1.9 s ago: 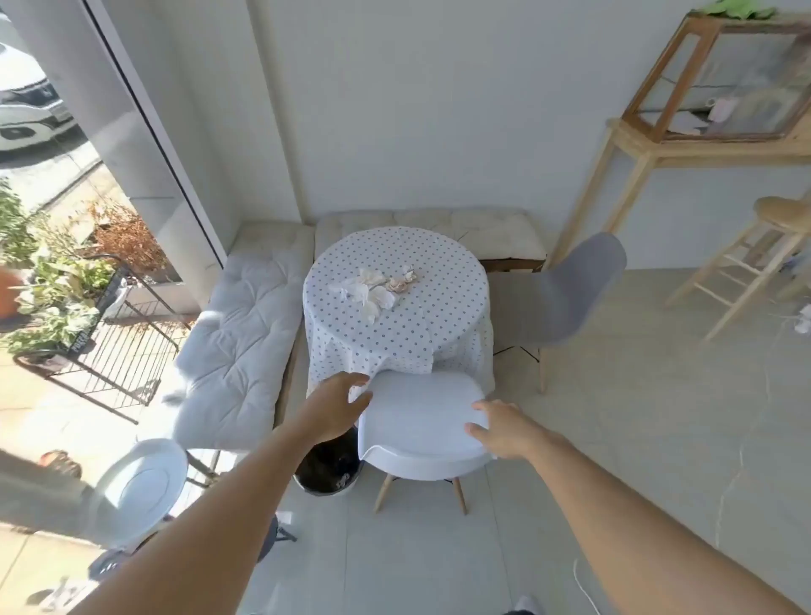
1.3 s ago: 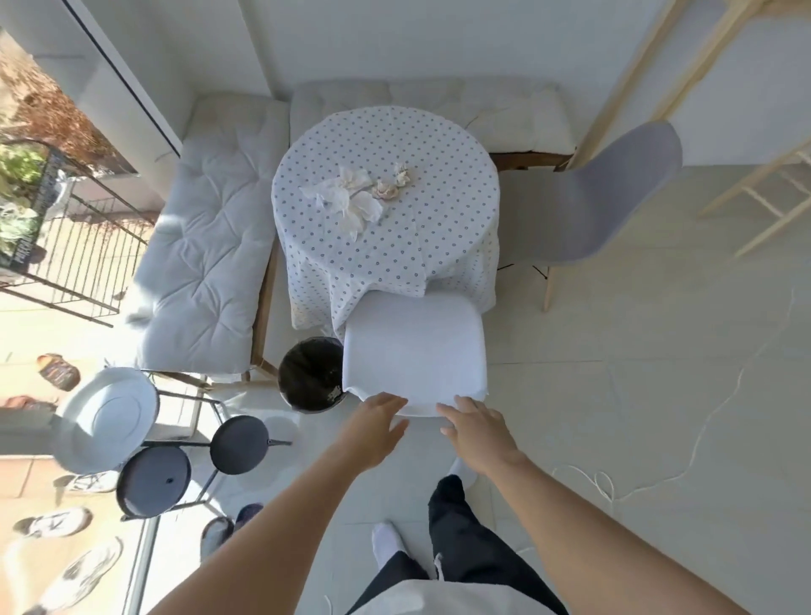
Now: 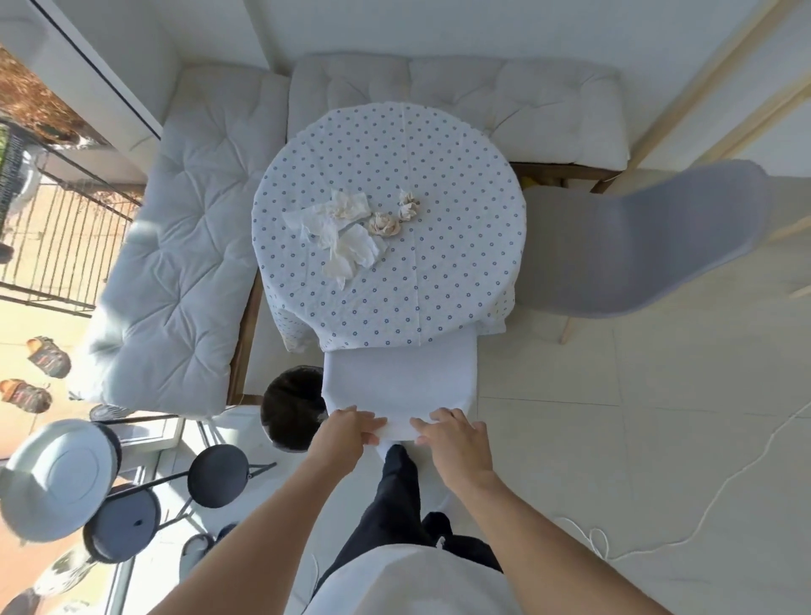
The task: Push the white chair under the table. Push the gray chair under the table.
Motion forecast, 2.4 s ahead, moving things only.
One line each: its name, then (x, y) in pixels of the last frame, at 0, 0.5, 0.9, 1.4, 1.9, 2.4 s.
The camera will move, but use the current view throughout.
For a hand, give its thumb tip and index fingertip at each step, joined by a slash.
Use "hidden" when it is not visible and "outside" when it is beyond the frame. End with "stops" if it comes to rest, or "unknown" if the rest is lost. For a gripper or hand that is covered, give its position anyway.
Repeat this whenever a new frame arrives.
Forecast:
left hand: (358, 432)/(380, 415) (382, 389)/(382, 392) (438, 363)/(441, 368) (630, 355)/(626, 357) (782, 304)/(760, 306) (791, 211)/(778, 220)
right hand: (431, 434)/(416, 422) (442, 391)/(436, 395) (516, 389)/(505, 389) (724, 404)/(701, 397) outside outside

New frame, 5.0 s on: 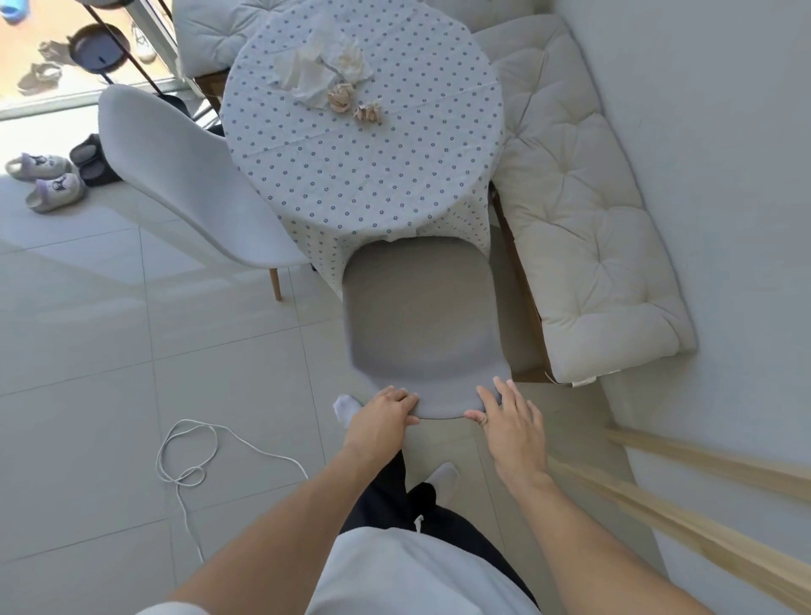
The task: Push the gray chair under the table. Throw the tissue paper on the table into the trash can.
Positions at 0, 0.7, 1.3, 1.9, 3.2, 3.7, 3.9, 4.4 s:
gray chair: (424, 330) (424, 292) (436, 309) (432, 278) (421, 256) stops
left hand: (413, 415)/(410, 403) (421, 353)/(425, 343) (427, 387)/(434, 376) (418, 330)/(425, 322) (390, 259)/(383, 258) (218, 224)/(206, 215) (151, 242)/(141, 232) outside
right hand: (469, 409)/(485, 397) (480, 345)/(498, 331) (480, 388)/(499, 374) (475, 326)/(487, 309) (475, 258)/(488, 246) (397, 187)/(412, 161) (348, 185)/(364, 156) (194, 167)/(223, 140)

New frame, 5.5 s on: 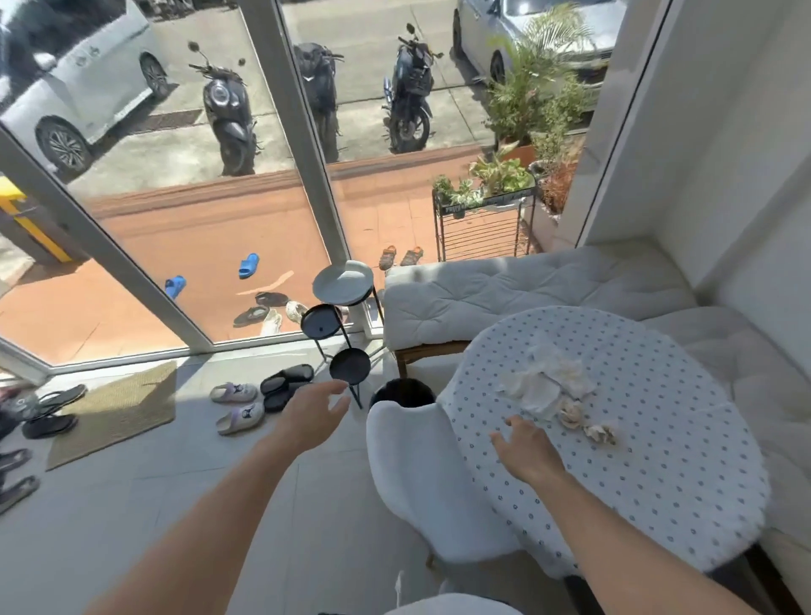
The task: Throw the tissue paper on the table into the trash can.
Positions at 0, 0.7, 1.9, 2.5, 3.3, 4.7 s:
narrow white tissue: (522, 383) (522, 383) (494, 360) (398, 335) (360, 340) (383, 390)
large crumpled tissue ball: (570, 413) (570, 413) (551, 405) (453, 380) (395, 375) hidden
left hand: (348, 397)/(349, 394) (484, 347)/(485, 349) (481, 352)/(474, 352) (380, 327)/(376, 329) (347, 319)/(344, 320) (377, 380)/(379, 382)
right hand: (493, 429)/(508, 420) (563, 412)/(584, 417) (546, 400)/(549, 388) (437, 372)/(440, 362) (382, 343)/(385, 342) (404, 382)/(411, 385)

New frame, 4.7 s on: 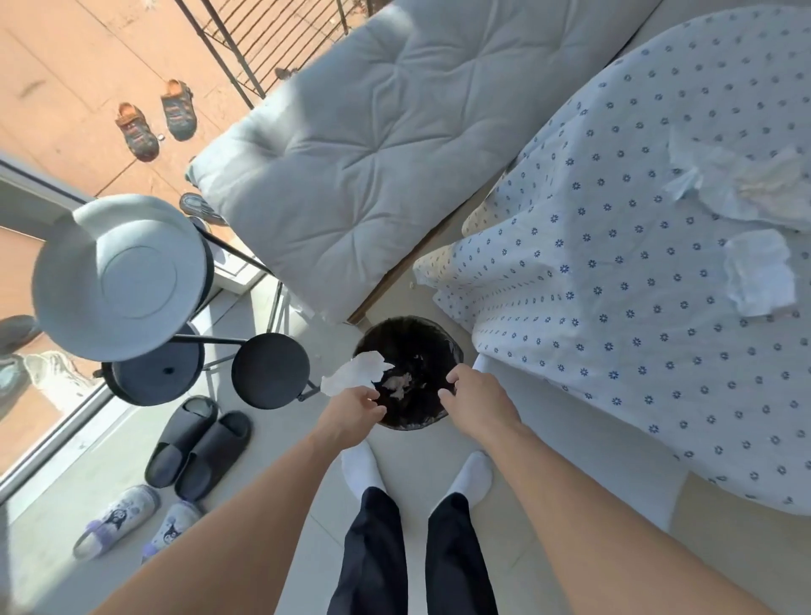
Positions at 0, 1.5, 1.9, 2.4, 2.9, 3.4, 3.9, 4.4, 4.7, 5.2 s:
narrow white tissue: (356, 373) (389, 363) stops
square white tissue: (760, 273) (760, 273) (760, 273) (721, 280) (675, 301) (544, 315) (372, 349) (366, 383) (373, 392) (415, 371)
small crumpled tissue ball: outside outside outside outside outside outside (532, 441) (402, 403) (397, 394) (413, 368)
left hand: (381, 408)/(375, 398) (793, 271)/(783, 261) (810, 222)/(803, 227) (797, 252)/(747, 253) (778, 272)/(757, 281) (633, 305)/(622, 312) (336, 345)/(341, 360) (325, 377)/(327, 405) (347, 384)/(345, 406) (372, 414)/(368, 405)
right hand: (446, 388)/(451, 376) outside outside outside outside outside (532, 454)/(545, 444) (408, 414)/(412, 412) (408, 401)/(408, 401) (415, 402)/(426, 390)

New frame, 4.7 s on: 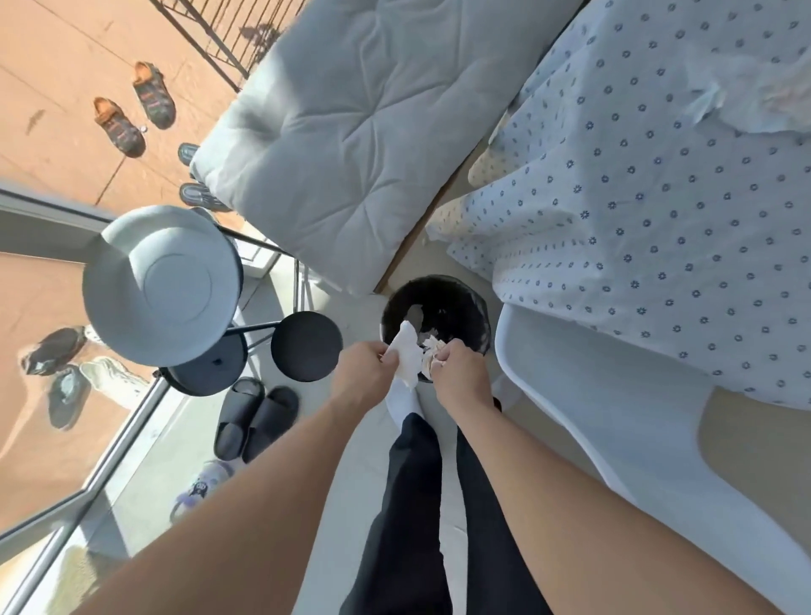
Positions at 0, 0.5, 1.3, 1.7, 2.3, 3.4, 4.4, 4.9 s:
square white tissue: (405, 353) (442, 324) stops
small crumpled tissue ball: (433, 355) (444, 329) hidden hidden hidden hidden hidden hidden
long flat white tissue: (741, 91) (741, 91) (741, 91) (741, 91) (741, 91) (774, 103) (463, 265) (392, 324)
crumpled stained tissue: (788, 95) (788, 95) (788, 95) (788, 95) (788, 95) outside (654, 316) (497, 342)
left hand: (388, 354)/(389, 373) (414, 376)/(408, 368) (453, 326)/(451, 320) (608, 184)/(602, 195) (742, 71)/(719, 68) (762, 76)/(760, 82) (396, 272)/(397, 279) (339, 337)/(342, 342)
right hand: (445, 360)/(445, 360) (451, 360)/(459, 347) (663, 355)/(671, 324) outside outside outside (691, 340)/(682, 356) (515, 357)/(512, 365)

